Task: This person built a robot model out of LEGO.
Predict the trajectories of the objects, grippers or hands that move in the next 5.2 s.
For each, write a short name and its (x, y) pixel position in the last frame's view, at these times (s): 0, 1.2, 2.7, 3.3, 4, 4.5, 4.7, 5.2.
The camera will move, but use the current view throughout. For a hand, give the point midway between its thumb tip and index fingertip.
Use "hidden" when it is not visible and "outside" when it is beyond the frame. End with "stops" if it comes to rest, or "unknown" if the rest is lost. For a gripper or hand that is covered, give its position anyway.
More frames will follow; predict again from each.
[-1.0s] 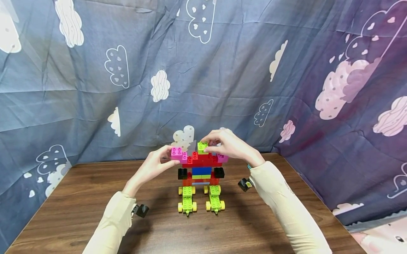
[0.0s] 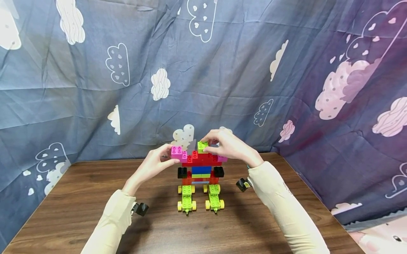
lime green toy car base with blue wheels: hidden (259, 166) (258, 165) (261, 173) (263, 175) (264, 172) (263, 167) (260, 148)
right hand: (209, 148) (227, 135) (264, 166) (269, 172) (270, 175) (271, 172) (270, 166) (268, 148)

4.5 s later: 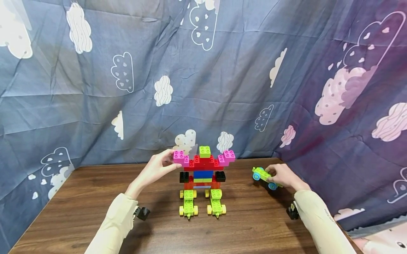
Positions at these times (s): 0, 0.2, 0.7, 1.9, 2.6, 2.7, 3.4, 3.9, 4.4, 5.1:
lime green toy car base with blue wheels: (265, 176) (264, 171) (261, 152) (221, 139) (208, 146) (207, 146) (205, 148) stops
right hand: (272, 176) (272, 170) (269, 152) (228, 138) (214, 144) (213, 145) (210, 146) stops

